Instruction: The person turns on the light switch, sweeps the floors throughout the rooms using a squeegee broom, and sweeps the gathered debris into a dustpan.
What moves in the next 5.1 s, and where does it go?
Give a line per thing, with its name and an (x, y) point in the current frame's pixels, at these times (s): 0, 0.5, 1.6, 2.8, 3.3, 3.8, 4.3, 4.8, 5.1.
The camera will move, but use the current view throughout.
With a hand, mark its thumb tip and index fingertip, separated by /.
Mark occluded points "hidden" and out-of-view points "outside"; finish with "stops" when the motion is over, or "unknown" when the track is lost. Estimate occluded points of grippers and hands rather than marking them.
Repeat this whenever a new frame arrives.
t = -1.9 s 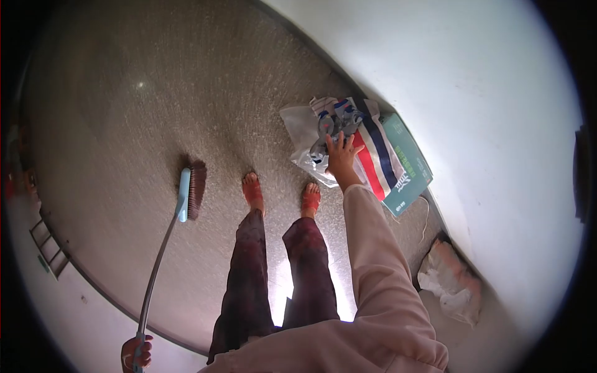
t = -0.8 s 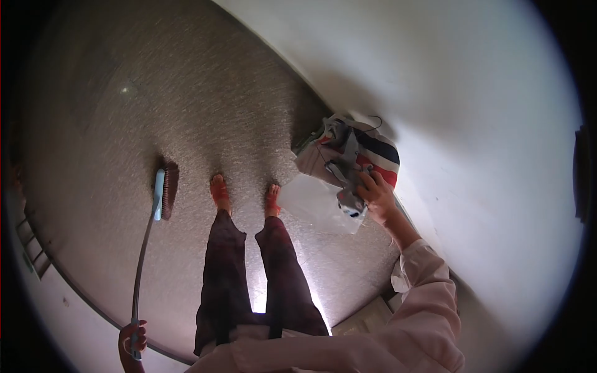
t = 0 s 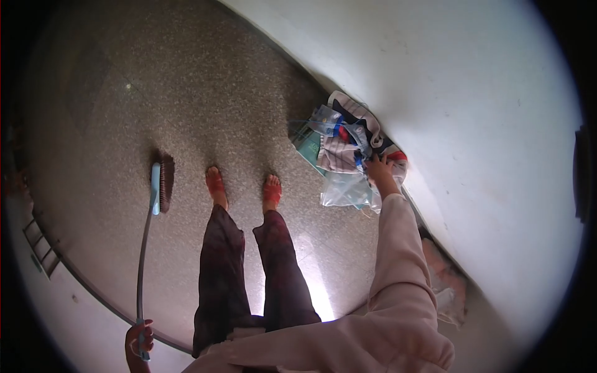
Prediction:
light blue broom with metal handle: (145, 241) (145, 239) (110, 282) (60, 269) (48, 170) (32, 116) hidden hidden hidden
bundle of striped and clear plastic bags: (354, 151) (358, 150) (352, 137) stops
left hand: (138, 323)/(148, 323) (139, 324)/(149, 322) (133, 371)/(137, 367) (66, 303)/(70, 298) (78, 289)/(82, 287) (38, 229)/(42, 226) (34, 183)/(38, 182) (23, 139)/(26, 139) unknown
right hand: (370, 168)/(369, 161) (332, 138)/(333, 130) (192, 273)/(185, 266) (75, 268)/(76, 269) (58, 194)/(60, 202) (33, 148)/(33, 147) unknown

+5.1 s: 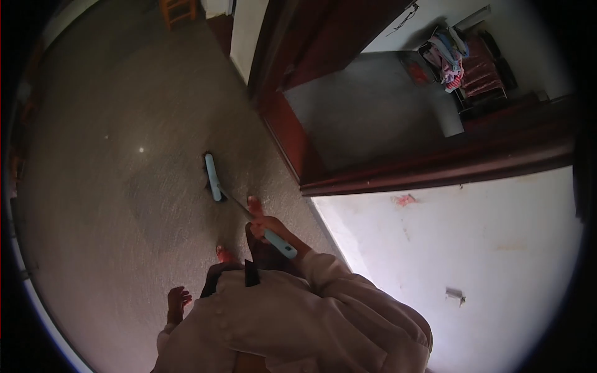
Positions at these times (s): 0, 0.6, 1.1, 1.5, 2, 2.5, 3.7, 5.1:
light blue broom with metal handle: (239, 205) (340, 137) (282, 135) (244, 125) (322, 126) (336, 107) (376, 82) (441, 94)
left hand: (181, 287)/(183, 286) (205, 225)/(206, 225) (197, 241)/(198, 241) (173, 169)/(175, 172) (245, 47)/(233, 42) (310, 28)/(302, 36) (293, 59)/(290, 63) (394, 71)/(391, 73)
right hand: (254, 222)/(255, 224) (327, 145)/(327, 148) (276, 151)/(276, 148) (262, 141)/(258, 141) (317, 138)/(318, 139) (339, 116)/(341, 121) (378, 91)/(375, 89) (444, 101)/(443, 101)

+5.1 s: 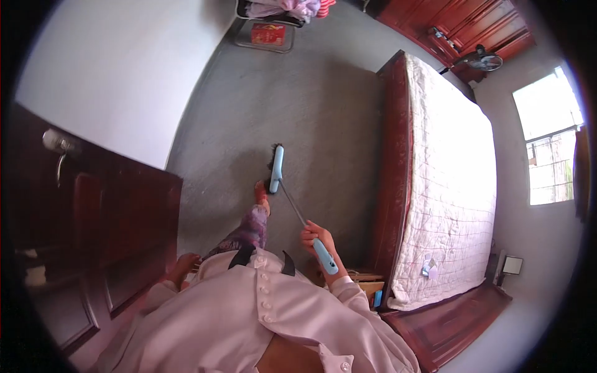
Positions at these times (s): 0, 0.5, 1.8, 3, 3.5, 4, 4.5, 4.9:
light blue broom with metal handle: (294, 205) (372, 156) (320, 55) (255, 72) (262, 40) (241, 51) (236, 30) (218, 72)
left hand: (199, 257)/(201, 259) (223, 164)/(226, 168) (293, 135)/(293, 142) (261, 187)/(265, 187) (274, 184)/(276, 184) (243, 140)/(246, 141) (262, 141)/(264, 146) (275, 147)/(277, 149)
right hand: (310, 226)/(308, 223) (365, 165)/(367, 166) (321, 63)/(320, 65) (280, 65)/(275, 67) (269, 46)/(268, 47) (263, 41)/(258, 44) (245, 37)/(244, 37) (233, 76)/(228, 75)

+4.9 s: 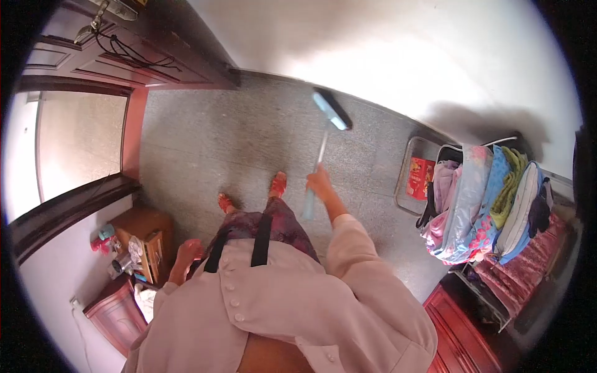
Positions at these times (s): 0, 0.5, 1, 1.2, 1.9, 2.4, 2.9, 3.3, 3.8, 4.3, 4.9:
light blue broom with metal handle: (322, 152) (324, 179) (323, 199) (261, 197) (250, 151) (142, 183) (174, 206) (141, 199) (72, 179) (74, 169) (92, 163)
left hand: (197, 242)/(200, 241) (186, 237)/(190, 236) (166, 245)/(170, 244) (162, 249)/(166, 249) (156, 260)/(160, 259) (159, 264)/(163, 263) (180, 271)/(182, 269) (146, 260)/(148, 260) (122, 256)/(125, 255) (152, 250)/(151, 245) (139, 241)/(137, 238)
right hand: (309, 177)/(315, 168) (337, 216)/(340, 201) (314, 216)/(316, 211) (261, 224)/(264, 215) (251, 170)/(251, 168) (155, 192)/(154, 191) (178, 207)/(179, 212) (138, 191)/(139, 192) (70, 172)/(70, 172) (74, 166)/(73, 166) (85, 155)/(85, 154)

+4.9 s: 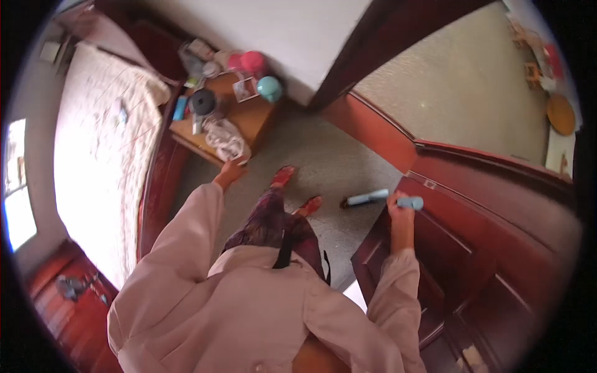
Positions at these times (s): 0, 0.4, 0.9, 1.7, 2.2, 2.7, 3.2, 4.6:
light blue broom with metal handle: (384, 199) (432, 136) (412, 177) (459, 160) (447, 149) (429, 112) (436, 117) (473, 91)
crumpled pale pink cloth: (227, 139) (227, 136) (234, 132) (249, 128) stops
left hand: (241, 174)/(247, 164) (244, 149)/(243, 141) (244, 137)/(247, 135) (334, 171)/(332, 169) (493, 144)/(486, 143) unknown
right hand: (403, 192)/(402, 196) (443, 157)/(443, 163) (401, 188)/(403, 189) (458, 191)/(455, 181) (445, 164)/(445, 168) (438, 134)/(441, 140) (455, 140)/(458, 144) (484, 111)/(482, 111)

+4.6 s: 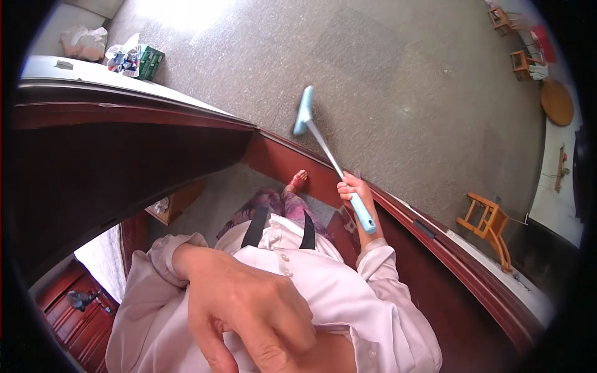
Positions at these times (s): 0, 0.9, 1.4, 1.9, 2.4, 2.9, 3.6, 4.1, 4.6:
light blue broom with metal handle: (326, 152) (335, 68) (429, 75) (435, 122) (447, 35) (476, 97) (492, 123) (499, 188) (491, 181)
right hand: (344, 177)/(343, 175) (361, 81)/(354, 80) (435, 94)/(434, 96) (436, 117)/(436, 119) (444, 33)/(445, 36) (469, 94)/(468, 95) (489, 121)/(489, 121) (495, 183)/(494, 184) (491, 165)/(490, 166)

